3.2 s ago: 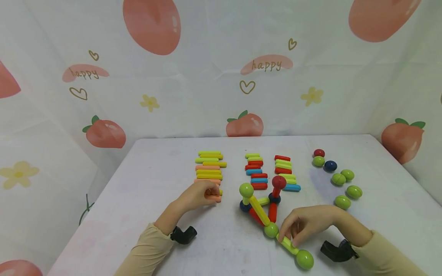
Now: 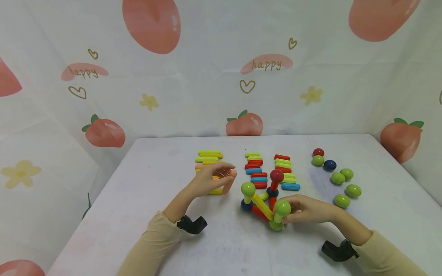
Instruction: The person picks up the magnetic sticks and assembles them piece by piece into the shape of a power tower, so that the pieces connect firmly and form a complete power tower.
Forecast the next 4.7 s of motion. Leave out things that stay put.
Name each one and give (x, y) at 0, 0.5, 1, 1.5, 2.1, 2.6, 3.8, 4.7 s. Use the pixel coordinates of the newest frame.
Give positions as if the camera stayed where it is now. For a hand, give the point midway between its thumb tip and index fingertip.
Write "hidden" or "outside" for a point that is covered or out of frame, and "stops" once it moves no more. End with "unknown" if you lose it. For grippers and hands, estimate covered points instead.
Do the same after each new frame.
long peach stick: (229, 182) (254, 178) (254, 180) (256, 182) (261, 188) (262, 189) (249, 191) (249, 190)
left hand: (232, 175) (247, 172) (253, 174) (257, 177) (263, 181) (264, 184) (244, 193) (239, 215)

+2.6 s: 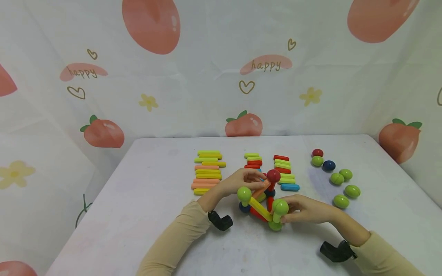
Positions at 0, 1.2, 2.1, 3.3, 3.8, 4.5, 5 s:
long peach stick: (261, 189) (249, 192) (249, 191) (247, 191) (247, 191) hidden hidden
long yellow stick: (202, 191) (202, 191) (202, 191) (215, 189) (250, 176) (266, 192) (267, 194)
left hand: (263, 184) (243, 194) (238, 216) (217, 193) (245, 177) (263, 195) (264, 199)

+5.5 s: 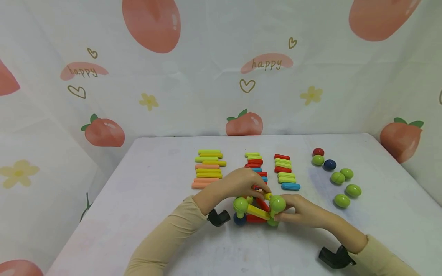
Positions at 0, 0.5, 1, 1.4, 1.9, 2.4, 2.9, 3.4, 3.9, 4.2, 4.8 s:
long yellow stick: (268, 196) (268, 199) (262, 196) (262, 197) (261, 196) (261, 196) (259, 197) stops
short blue stick: (291, 186) (291, 186) (291, 186) (291, 186) (291, 186) (291, 186) (290, 187) (289, 188) (271, 180) (263, 187) (261, 189)
left hand: (266, 200) (267, 202) (249, 167) (252, 179) (238, 193) (238, 220) (234, 219) (231, 218) stops
right hand: (270, 215) (271, 215) (271, 215) (271, 215) (270, 215) (269, 215) (287, 193) (287, 193) (270, 180) (265, 181) (261, 184)

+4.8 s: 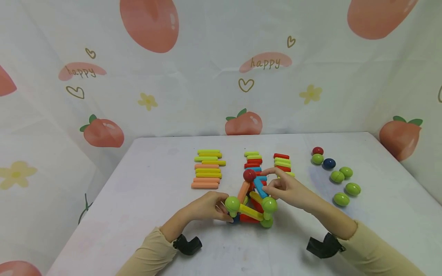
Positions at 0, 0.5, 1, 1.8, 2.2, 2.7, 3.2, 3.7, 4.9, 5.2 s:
magnetic stick-and-ball tower: (251, 205) (250, 205) (251, 204) (256, 202) (257, 203) (258, 204) (251, 204) (232, 197) (248, 196) (248, 195)
long peach stick: (243, 192) (244, 192) (243, 191) (250, 189) (253, 188) (252, 194) (245, 194) (228, 188) hidden hidden
long yellow stick: (256, 197) (255, 197) (256, 197) (261, 196) (265, 197) (265, 197) (257, 198) (239, 192) (249, 186) (248, 185)
short blue stick: (260, 188) (259, 189) (259, 189) (265, 188) (269, 190) (271, 193) (262, 191) (243, 184) (252, 177) (252, 177)
short lime stick: hidden hidden (285, 179) (270, 163) (250, 175) (251, 185) (244, 186) (226, 181) (237, 181) (237, 181)
short red stick: (260, 184) (260, 184) (260, 184) hidden hidden hidden hidden (257, 186) (249, 194) (249, 193)
left hand: (230, 218) (228, 207) (229, 207) (234, 200) (237, 198) (238, 198) (229, 199) (212, 193) (228, 198) (229, 198)
right hand: (261, 184) (260, 188) (280, 180) (267, 167) (248, 177) (250, 187) (257, 169) (261, 189) (254, 198) (255, 196)

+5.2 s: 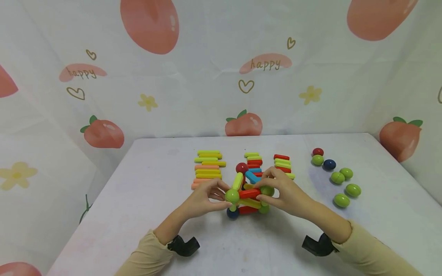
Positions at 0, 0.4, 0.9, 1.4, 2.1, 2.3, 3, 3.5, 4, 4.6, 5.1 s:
magnetic stick-and-ball tower: (248, 196) (246, 195) (244, 196) (251, 199) (254, 198) (252, 198) (246, 195) (246, 195) (238, 195) (239, 193) (259, 195)
long yellow stick: (249, 186) (249, 188) (248, 189) (257, 193) (260, 192) (258, 192) (250, 188) (250, 188) hidden hidden hidden
short blue stick: (252, 178) (253, 180) (252, 182) (262, 186) (265, 186) (262, 186) (255, 182) (254, 182) (247, 182) (248, 180) (251, 180)
short lime stick: (238, 182) (237, 182) (234, 182) (244, 184) (247, 183) (244, 183) (237, 181) (237, 181) (230, 180) (232, 179) (235, 179)
short red stick: (249, 194) (247, 195) (244, 195) (251, 199) (254, 198) (252, 198) (246, 194) (246, 195) (237, 194) (238, 192) (260, 191)
short lime stick: (289, 176) (289, 176) (285, 178) (279, 164) (259, 162) (256, 163) (247, 160) (248, 159) (241, 160) (242, 158) (253, 154)
short red stick: (284, 169) (284, 169) (284, 169) (284, 169) (284, 169) (284, 169) (273, 170) (265, 187) (255, 189) (257, 187) (261, 186)
short blue stick: (260, 180) (260, 180) (260, 180) (260, 180) (260, 180) (260, 180) (260, 180) (260, 180) (261, 180) (267, 164) (248, 172)
left hand: (229, 199) (226, 199) (223, 197) (230, 198) (233, 196) (231, 197) (224, 195) (224, 195) (217, 193) (218, 191) (239, 196)
right hand: (255, 197) (268, 175) (284, 181) (276, 168) (266, 158) (276, 165) (273, 179) (264, 192) (263, 181) (268, 164) (249, 170)

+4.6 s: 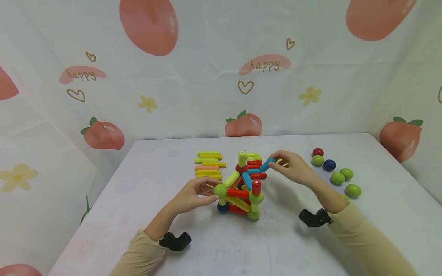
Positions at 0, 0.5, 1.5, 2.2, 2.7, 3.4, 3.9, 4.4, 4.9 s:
magnetic stick-and-ball tower: (238, 194) (258, 196) (249, 194) stops
short blue stick: (247, 181) (251, 181) (258, 181) stops
short lime stick: (231, 179) (235, 180) (241, 181) stops
short red stick: (238, 193) (260, 191) (249, 194) stops
short lime stick: (242, 159) (252, 154) (250, 159) stops
short red stick: (256, 188) (260, 187) (269, 186) (269, 186) (271, 186) stops
short blue stick: (267, 165) (247, 173) (230, 181) stops
green ball: (318, 160) (318, 160) hidden (316, 160) (282, 145) (254, 148) stops
red ball: (318, 153) (318, 153) (318, 153) (318, 153) (318, 153) (318, 153) (318, 153) (314, 154) (291, 141)
left hand: (218, 192) (239, 197) (228, 195) (228, 194) (229, 194) stops
right hand: (268, 165) (248, 171) (293, 145) (312, 161) (282, 142) (266, 138) (313, 139) (310, 152) (290, 139)

